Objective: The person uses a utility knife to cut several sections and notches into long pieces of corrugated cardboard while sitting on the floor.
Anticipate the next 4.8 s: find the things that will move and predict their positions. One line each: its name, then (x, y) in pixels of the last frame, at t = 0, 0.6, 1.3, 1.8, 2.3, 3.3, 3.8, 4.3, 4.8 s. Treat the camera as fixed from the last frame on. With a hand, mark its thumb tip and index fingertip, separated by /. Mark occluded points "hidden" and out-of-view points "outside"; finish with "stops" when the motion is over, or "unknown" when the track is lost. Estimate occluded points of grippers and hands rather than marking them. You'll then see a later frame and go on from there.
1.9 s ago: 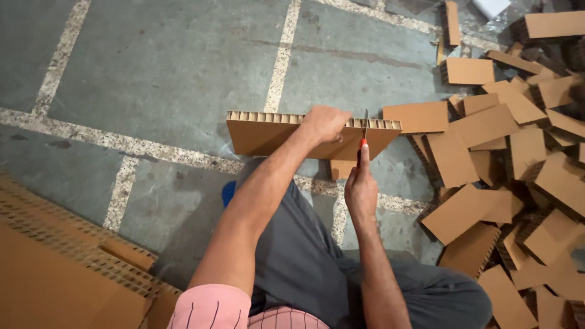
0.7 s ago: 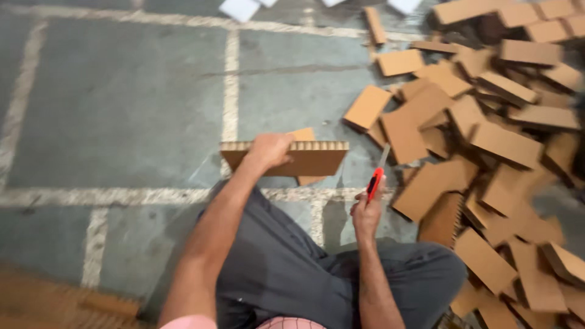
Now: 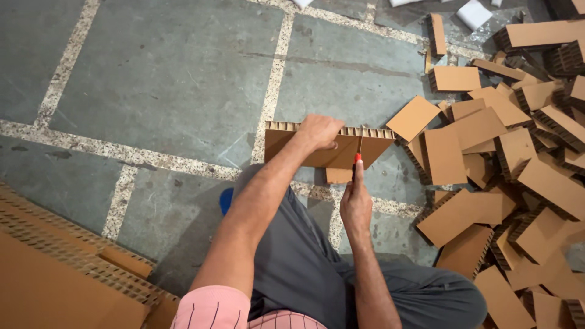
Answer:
red utility knife: (358, 161) (339, 192) (412, 195) (364, 163) (365, 159) (425, 200) (402, 201) (364, 203) (380, 194)
short honeycomb cardboard panel: (327, 145) (328, 146) (358, 153) (351, 150) (352, 152) (343, 144) (363, 185) (338, 193) (346, 149)
left hand: (334, 146)/(335, 129) (334, 147)/(336, 130) (350, 157)/(353, 138) (336, 148)/(338, 133) (338, 150)/(341, 136) (326, 138)/(318, 129) (333, 196)/(339, 192) (330, 189)/(336, 157) (346, 152)/(350, 136)
right hand: (350, 183)/(363, 160) (340, 204)/(345, 181) (396, 205)/(423, 193) (355, 185)/(369, 162) (355, 182)/(370, 158) (404, 198)/(424, 191) (380, 200)/(381, 187) (343, 211)/(351, 199) (367, 203)/(386, 186)

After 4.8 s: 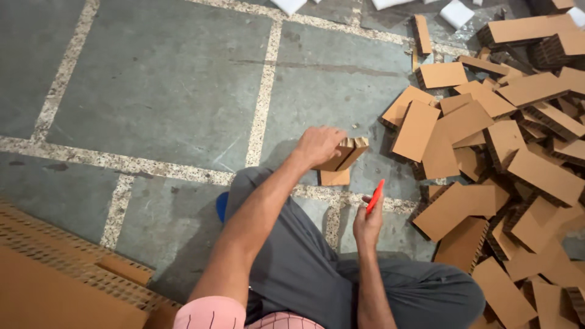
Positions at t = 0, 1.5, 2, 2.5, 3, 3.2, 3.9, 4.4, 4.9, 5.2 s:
red utility knife: (376, 196) (465, 222) (416, 202) (368, 182) (367, 190) (367, 193) (354, 183) (342, 197) (387, 199) (376, 193)
short honeycomb cardboard panel: (338, 154) (326, 156) hidden hidden hidden hidden hidden hidden hidden hidden
long honeycomb cardboard strip: (50, 297) (50, 297) (50, 297) (50, 297) outside outside (21, 249) (159, 186) (203, 157) (214, 147)
left hand: (338, 156)/(341, 140) (333, 149)/(331, 136) (369, 180)/(383, 165) (281, 231)/(295, 219) (160, 295)/(151, 285) (139, 327)/(127, 325) (265, 183)/(249, 187) (299, 242)/(300, 202) (332, 158)/(335, 144) (339, 149)/(335, 133)
right hand: (363, 204)/(381, 187) (446, 217)/(484, 222) (390, 183)/(415, 174) (338, 196)/(346, 183) unknown

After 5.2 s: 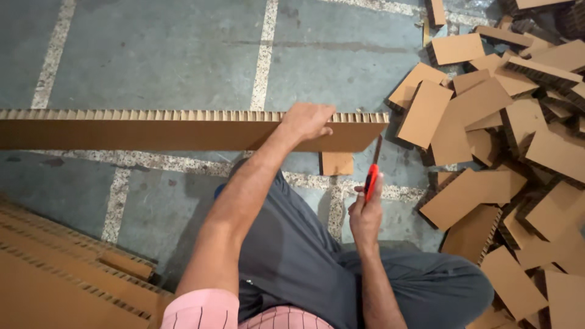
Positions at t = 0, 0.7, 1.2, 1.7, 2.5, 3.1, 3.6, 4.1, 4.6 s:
red utility knife: (372, 180) (359, 147) (351, 147) (421, 180) (361, 145) (363, 135) (351, 175) (379, 162) (358, 145)
long honeycomb cardboard strip: (192, 131) (200, 126) (201, 121) (171, 127) (198, 124) (204, 128) (171, 132) (188, 130) (194, 125)
small cardboard block: hidden hidden hidden hidden hidden hidden (392, 131) (402, 160) (402, 160)
left hand: (332, 134)/(329, 117) (339, 129)/(334, 112) (340, 127)/(335, 111) (307, 135)/(306, 121) (341, 129)/(334, 112) (340, 129)/(337, 112) (330, 129)/(328, 115) (336, 133)/(330, 118) (338, 130)/(331, 114)
right hand: (363, 195)/(382, 175) (353, 169)/(364, 144) (347, 169)/(355, 145) (397, 182)/(409, 171) (355, 168)/(367, 145) (356, 160)/(368, 134) (361, 179)/(367, 161) (371, 177)/(391, 154) (352, 167)/(365, 143)

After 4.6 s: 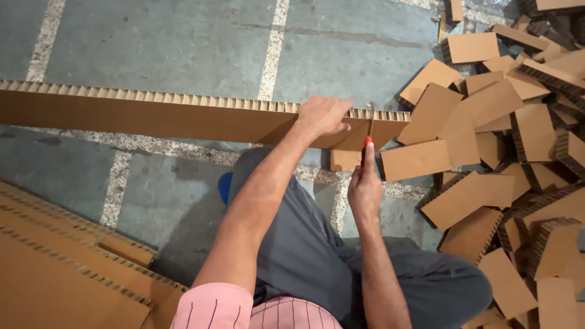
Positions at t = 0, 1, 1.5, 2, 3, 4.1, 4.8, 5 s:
red utility knife: (367, 145) (432, 185) (372, 151) (364, 136) (421, 169) (365, 171) stops
long honeycomb cardboard strip: (201, 117) (175, 123) (197, 122) (200, 121) (209, 117) (243, 104) (247, 106) (245, 109)
small cardboard block: (430, 114) (430, 114) (430, 114) (430, 114) (430, 114) (430, 114) (474, 88) (469, 93)
small cardboard block: hidden (417, 139) (418, 152) (418, 152) (418, 152) (441, 115) (469, 113) (460, 119)
left hand: (348, 129)/(341, 112) (327, 133)/(328, 117) (347, 132)/(341, 116) (346, 129)/(341, 114) (310, 127)/(304, 108) (312, 118)/(305, 98) (311, 121)/(304, 101) (310, 122)/(303, 104)
right hand: (359, 167)/(374, 143) (421, 183)/(445, 175) (363, 174)/(378, 149) (358, 162)/(373, 137) (403, 181)/(403, 179) (418, 122)/(431, 119) (440, 129)/(476, 108) (421, 143)/(458, 114)

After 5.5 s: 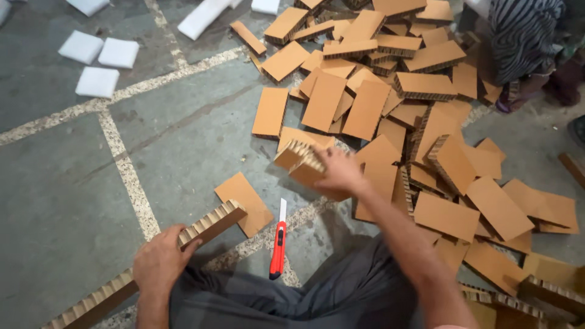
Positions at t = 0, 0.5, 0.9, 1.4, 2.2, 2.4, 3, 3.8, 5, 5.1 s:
long honeycomb cardboard strip: (119, 289) (113, 293) (110, 293) (113, 293) (108, 299) (108, 301) (111, 299) (99, 295) (88, 301) (73, 309)
small cardboard block: (402, 195) (402, 195) (392, 208) (363, 171) hidden hidden hidden hidden hidden hidden
small cardboard block: (377, 190) (377, 190) (365, 202) (345, 215) (327, 219) (328, 234) (327, 235) hidden hidden hidden
right hand: (322, 182)/(319, 143) (381, 172)/(401, 148) (369, 193)/(384, 172) (361, 173)/(347, 138) (333, 219)/(327, 193) (337, 235)/(328, 206) (335, 237)/(321, 215) (297, 146)/(299, 124) (330, 142)/(335, 141) (301, 205)/(308, 200)

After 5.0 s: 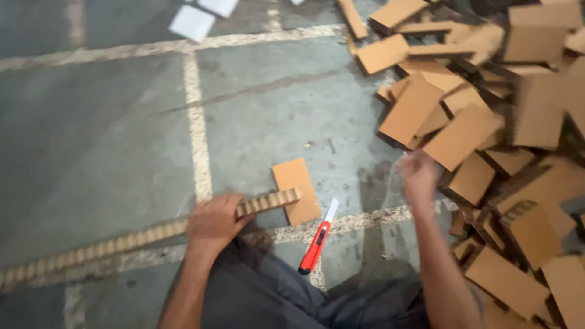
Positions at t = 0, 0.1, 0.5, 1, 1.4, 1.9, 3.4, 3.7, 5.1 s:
red utility knife: (319, 240) (319, 240) (332, 248) (334, 256) (306, 244) (303, 234) (304, 241) (303, 239) (441, 242)
long honeycomb cardboard strip: (142, 240) (128, 243) (108, 276) (128, 256) (128, 254) (126, 253) (150, 246) (151, 244) (129, 244)
left hand: (251, 217)/(241, 201) (250, 220)/(241, 204) (259, 228)/(251, 212) (282, 221)/(277, 201) (283, 222)/(277, 201) (282, 220)/(278, 201) (282, 218)/(268, 200) (282, 217)/(270, 199) (255, 215)/(251, 201)
right hand: (406, 162)/(411, 162) (350, 214)/(357, 212) (326, 258)/(337, 248) (330, 269)/(341, 247) (309, 264)/(313, 240) (307, 254)/(311, 228) (306, 261)/(312, 237) (306, 258)/(311, 234) (420, 236)/(453, 224)

